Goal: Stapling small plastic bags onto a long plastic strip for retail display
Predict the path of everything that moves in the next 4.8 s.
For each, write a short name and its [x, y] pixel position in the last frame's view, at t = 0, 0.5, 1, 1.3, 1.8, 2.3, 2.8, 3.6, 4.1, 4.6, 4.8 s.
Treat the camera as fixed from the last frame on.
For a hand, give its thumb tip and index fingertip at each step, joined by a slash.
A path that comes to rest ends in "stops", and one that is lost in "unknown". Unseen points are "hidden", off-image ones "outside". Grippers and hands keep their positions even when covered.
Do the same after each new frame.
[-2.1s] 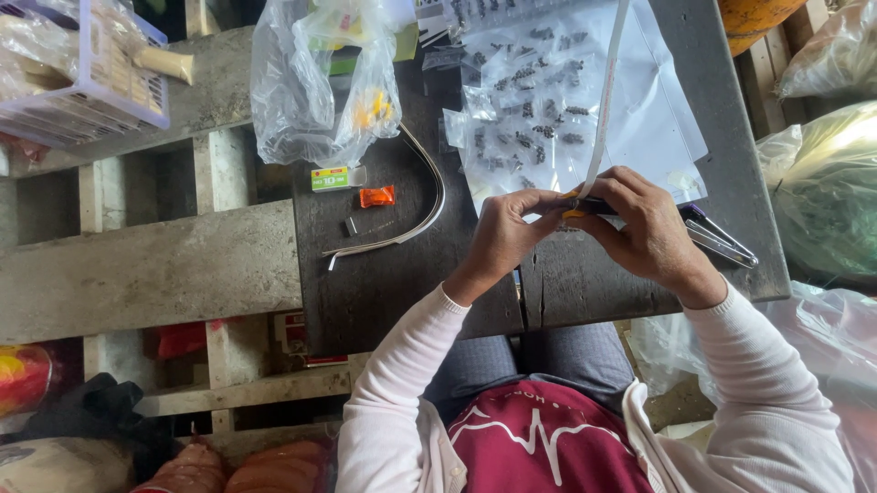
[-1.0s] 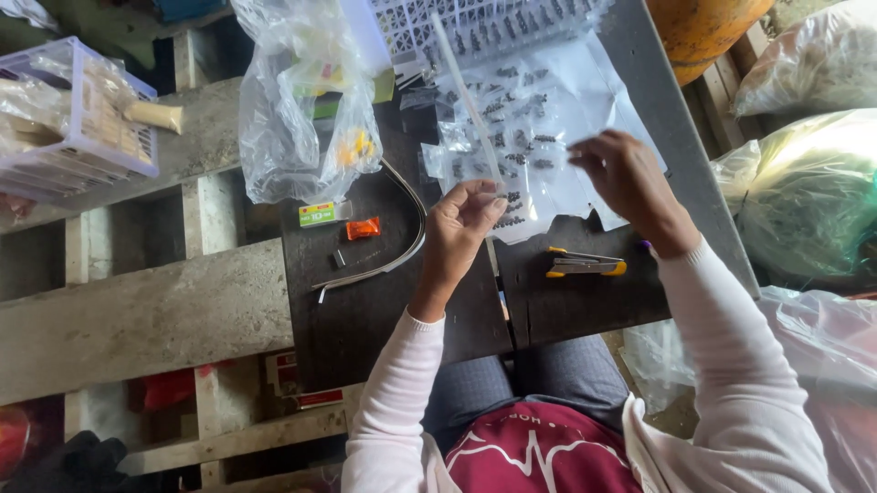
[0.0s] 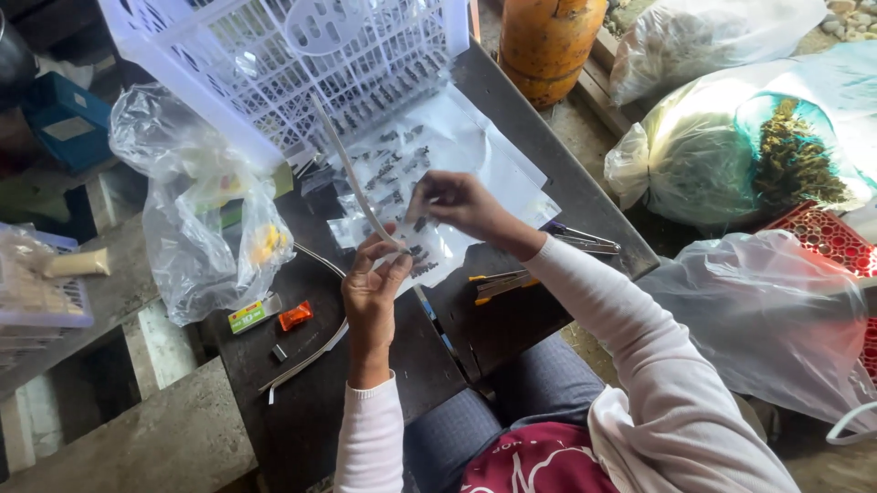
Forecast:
long plastic strip with stapled bags: [363, 203] [366, 199] [400, 196] [399, 196] [387, 207] [393, 204] [395, 207] [384, 210] [383, 210] [375, 221] [362, 215]
small clear bag of dark bits: [418, 219] [408, 243] [435, 253] [433, 252] [433, 204] [409, 255] [411, 254] [403, 265] [404, 266] [392, 264] [386, 266]
left hand: [410, 256]/[403, 248] [408, 253]/[403, 246] [429, 265]/[425, 254] [428, 268]/[422, 254] [420, 267]/[412, 256] [428, 270]/[420, 252] [432, 270]/[423, 252] [416, 263]/[413, 257] [417, 263]/[414, 257] [399, 265]/[401, 259] [397, 263]/[398, 259]
right hand: [414, 217]/[412, 207] [410, 232]/[401, 221] [428, 241]/[424, 237] [423, 242]/[427, 242] [439, 184]/[444, 186] [417, 243]/[424, 238] [415, 246]/[420, 234] [411, 251]/[417, 241] [412, 252]/[416, 243] [455, 253]/[449, 251] [481, 338]/[456, 280]

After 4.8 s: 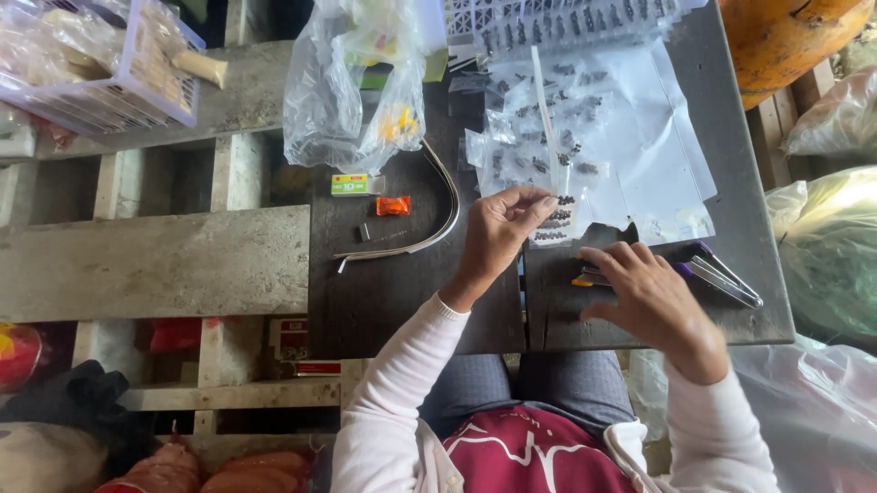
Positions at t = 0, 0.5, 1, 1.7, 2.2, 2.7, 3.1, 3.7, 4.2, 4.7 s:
long plastic strip with stapled bags: [548, 134] [593, 148] [592, 144] [609, 142] [598, 142] [594, 144] [584, 146] [620, 139] [649, 161] [611, 121]
small clear bag of dark bits: [563, 200] [597, 224] [590, 224] [591, 225] [591, 226] [590, 227] [591, 223] [599, 239] [603, 245] [593, 219]
left hand: [557, 202]/[556, 199] [584, 225]/[584, 216] [589, 226]/[591, 216] [588, 224]/[586, 215] [587, 227]/[586, 218] [588, 230]/[587, 219] [580, 224]/[581, 220] [598, 235]/[601, 229] [604, 239]/[607, 238] [583, 219]/[585, 213]
right hand: [580, 317]/[584, 249] [593, 246]/[591, 197] [583, 211]/[585, 217] [580, 209]/[592, 219] [582, 209]/[587, 223] [583, 205]/[588, 223] [632, 184]/[594, 207] [593, 218]/[596, 222] [595, 225]/[602, 228] [583, 323]/[613, 260]

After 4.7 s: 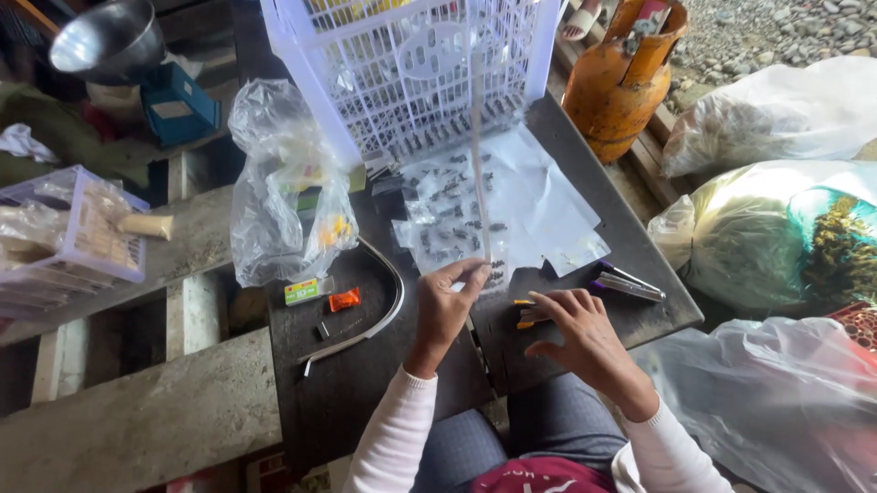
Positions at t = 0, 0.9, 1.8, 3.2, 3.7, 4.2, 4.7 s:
yellow and metal stapler: [534, 314] [541, 256] [528, 270] [517, 272] [531, 281] [555, 281] [545, 304]
long plastic strip with stapled bags: [481, 192] [477, 209] [485, 209] [520, 221] [541, 247] [523, 243] [427, 196]
small clear bag of dark bits: [495, 264] [496, 268] [497, 276] hidden hidden [507, 281] [457, 250]
left hand: [487, 266]/[488, 261] [490, 276]/[487, 264] [495, 284]/[495, 268] [498, 279]/[498, 268] [513, 289]/[515, 278] [501, 287]/[502, 275] [451, 255]/[449, 251]
right hand: [527, 355]/[530, 294] [523, 273]/[518, 243] [511, 290]/[501, 263] [497, 287]/[499, 270] [510, 296]/[513, 279] [535, 297]/[537, 269] [491, 238]/[491, 227]

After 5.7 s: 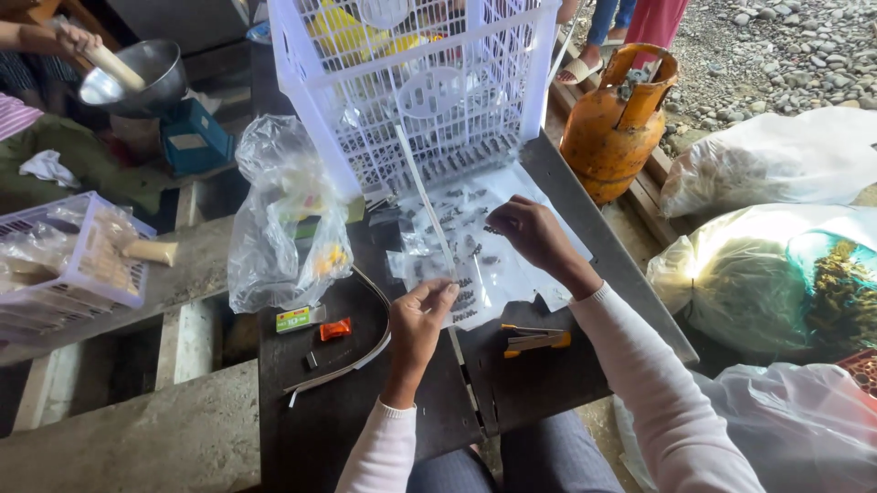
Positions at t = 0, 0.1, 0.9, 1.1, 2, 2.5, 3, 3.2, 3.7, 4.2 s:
long plastic strip with stapled bags: [436, 222] [435, 222] [451, 228] [463, 229] [466, 235] [462, 236] [455, 236] stops
small clear bag of dark bits: [463, 283] [464, 283] [475, 289] [482, 294] [485, 302] [480, 302] stops
small clear bag of dark bits: [491, 227] [498, 225] [478, 274] [480, 282] [483, 290] [480, 290] stops
left hand: [458, 285]/[456, 283] [459, 285]/[456, 282] [473, 294]/[468, 284] [474, 299]/[475, 292] [473, 296]/[476, 293] stops
right hand: [489, 224]/[488, 221] [495, 219]/[496, 217] [480, 267]/[481, 263] [481, 274]/[485, 269] [478, 287]/[483, 280] [482, 277]/[472, 269] [483, 280]/[474, 268] [482, 279]/[474, 270] [474, 283]/[465, 270] [500, 275]/[491, 257]

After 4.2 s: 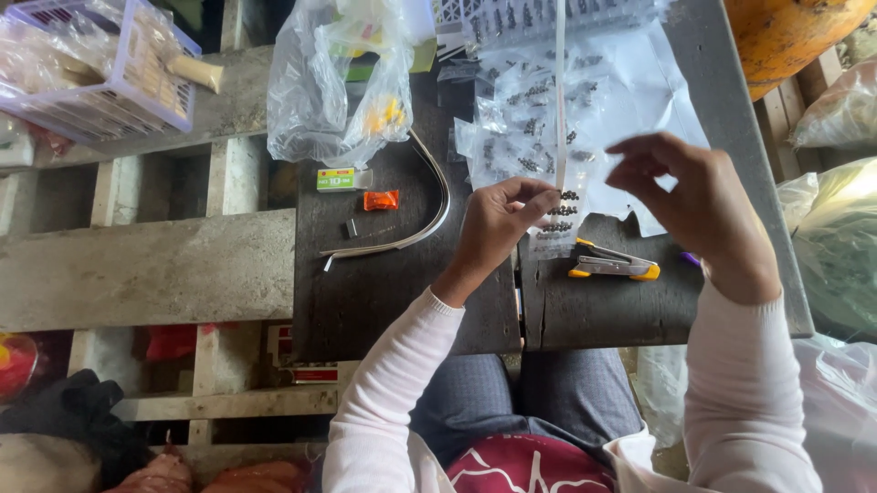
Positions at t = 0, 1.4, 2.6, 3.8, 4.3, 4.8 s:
yellow and metal stapler: [612, 263] [650, 221] [606, 227] [596, 267] [620, 265] [620, 265]
long plastic strip with stapled bags: [560, 112] [648, 130] [670, 234] [555, 128] [551, 97] [583, 87]
small clear bag of dark bits: [567, 194] [592, 217] hidden hidden hidden hidden
left hand: [557, 199]/[558, 195] [577, 226]/[580, 209] [576, 225]/[579, 208] [539, 183]/[543, 178] [537, 183]/[537, 176] [564, 193]/[560, 191]
right hand: [611, 182]/[606, 153] [618, 239]/[616, 190] [582, 241]/[583, 198] [583, 284]/[584, 245] [582, 153]/[599, 128] [592, 148]/[598, 142]

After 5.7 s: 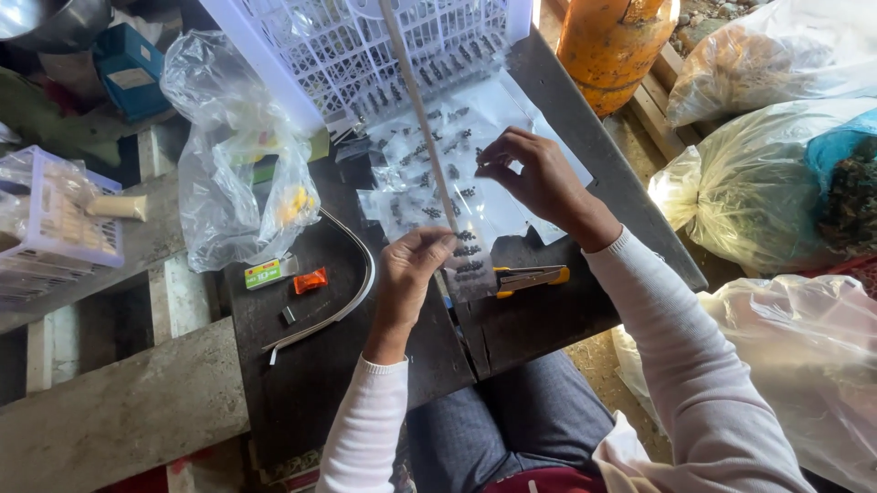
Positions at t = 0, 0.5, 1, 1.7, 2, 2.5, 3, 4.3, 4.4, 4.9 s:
long plastic strip with stapled bags: [433, 151] [431, 154] [444, 171] [449, 167] [447, 172] [451, 171] [452, 170] [434, 173] [435, 173] [435, 184]
small clear bag of dark bits: [484, 160] [485, 163] [483, 206] [470, 228] [477, 229] [475, 231] [469, 231] stops
left hand: [459, 234]/[459, 229] [463, 232]/[462, 228] [461, 243]/[463, 237] [466, 246]/[463, 247] [462, 247]/[462, 243] [466, 247]/[466, 248] [465, 249]/[466, 247] [454, 243]/[455, 236] stops
right hand: [477, 171]/[478, 159] [489, 163]/[495, 162] [491, 198]/[490, 194] [466, 216]/[468, 216] [477, 214]/[483, 217] [472, 221]/[479, 218] [465, 225]/[477, 216] [470, 221]/[460, 211] stops

